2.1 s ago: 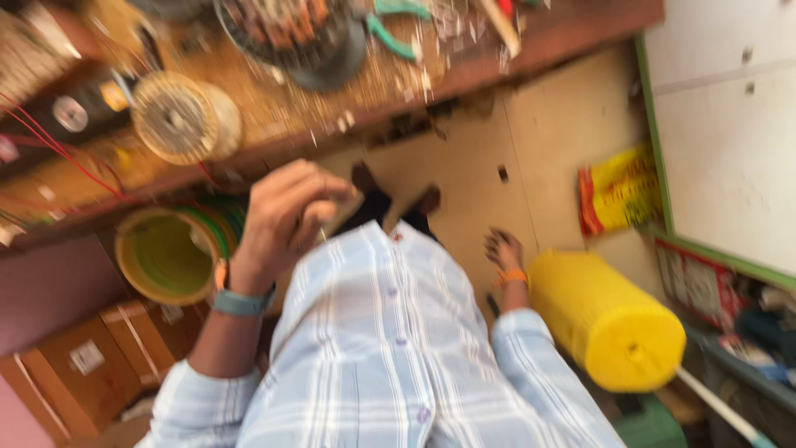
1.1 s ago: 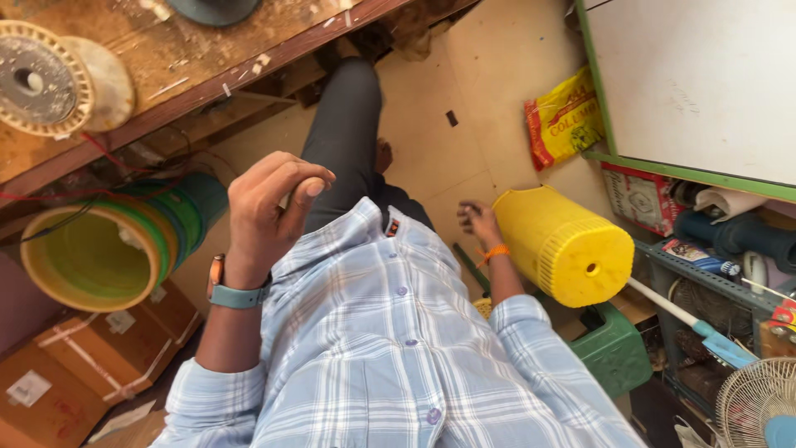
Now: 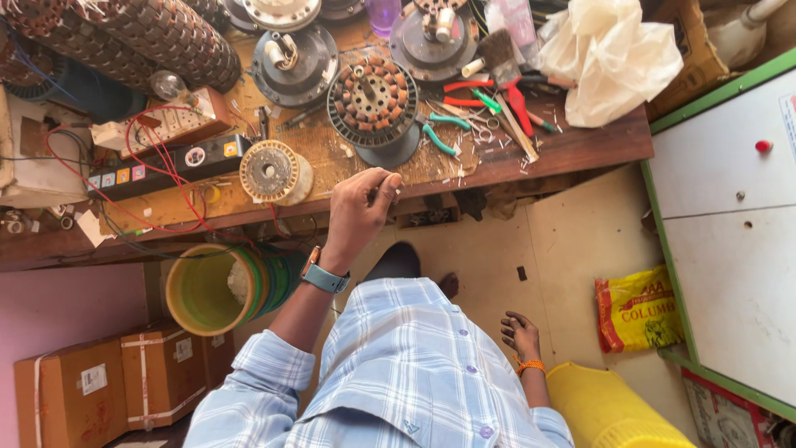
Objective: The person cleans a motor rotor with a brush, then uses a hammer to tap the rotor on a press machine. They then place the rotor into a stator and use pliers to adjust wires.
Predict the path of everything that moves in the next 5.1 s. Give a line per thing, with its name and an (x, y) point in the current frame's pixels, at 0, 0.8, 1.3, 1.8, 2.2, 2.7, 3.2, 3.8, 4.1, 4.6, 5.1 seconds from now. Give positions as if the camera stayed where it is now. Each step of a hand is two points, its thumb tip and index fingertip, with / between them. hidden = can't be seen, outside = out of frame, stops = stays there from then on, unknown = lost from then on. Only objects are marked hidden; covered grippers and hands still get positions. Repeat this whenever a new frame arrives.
copper-wound motor rotor with shaft: (371, 93) (371, 93) (372, 104) (351, 80) (378, 100) (385, 98) (383, 91) (378, 88) (372, 103) (377, 91) (373, 88)
left hand: (397, 175)/(395, 184) (288, 132)/(310, 140) (317, 137)/(335, 141) (363, 110)/(345, 84) (385, 121)/(378, 83) (387, 118)/(378, 83) (396, 108)/(388, 77) (374, 105)/(368, 70) (385, 91)/(385, 75) (375, 88)/(391, 23) (375, 115)/(361, 80)
right hand: (506, 303)/(498, 297) (485, 101)/(477, 95) (380, 112)/(376, 93) (401, 98)/(381, 68) (399, 116)/(391, 84) (401, 118)/(395, 84) (451, 115)/(444, 110) (478, 123)/(471, 120) (460, 140)/(451, 137) (476, 158)/(469, 156) (467, 158)/(460, 155)

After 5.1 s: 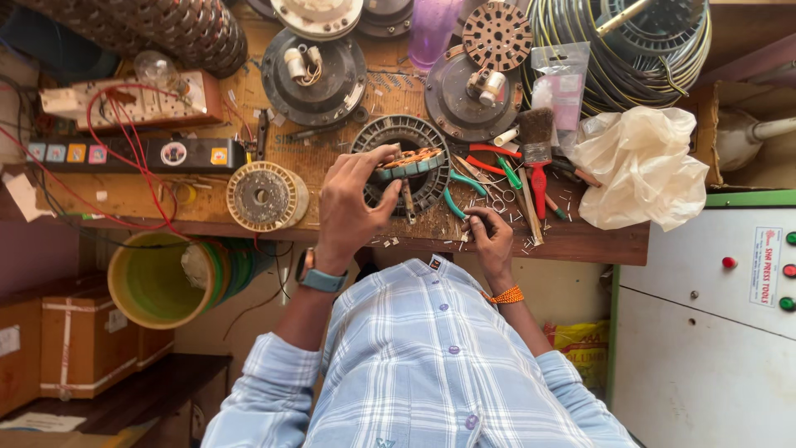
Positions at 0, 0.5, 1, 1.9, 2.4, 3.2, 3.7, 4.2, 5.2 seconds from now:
red-handled pliers: (494, 158) (494, 158) (494, 158) (494, 158) (494, 158) (494, 158) (494, 158) (499, 173) (510, 201)
left hand: (400, 184)/(396, 147) (405, 174)/(393, 160) (407, 185)/(387, 163) (390, 190)/(381, 157) (418, 144)/(421, 125) (418, 158)/(423, 148) (407, 134)/(412, 142) (392, 171)/(384, 151) (396, 140)/(410, 121)
right hand: (473, 217)/(466, 211) (472, 217)/(465, 212) (475, 215)/(468, 209) (490, 211)/(483, 206) (501, 218)/(492, 213) (486, 213)/(479, 208) (487, 172)/(483, 163) (473, 159)/(456, 138) (526, 199)/(515, 183)

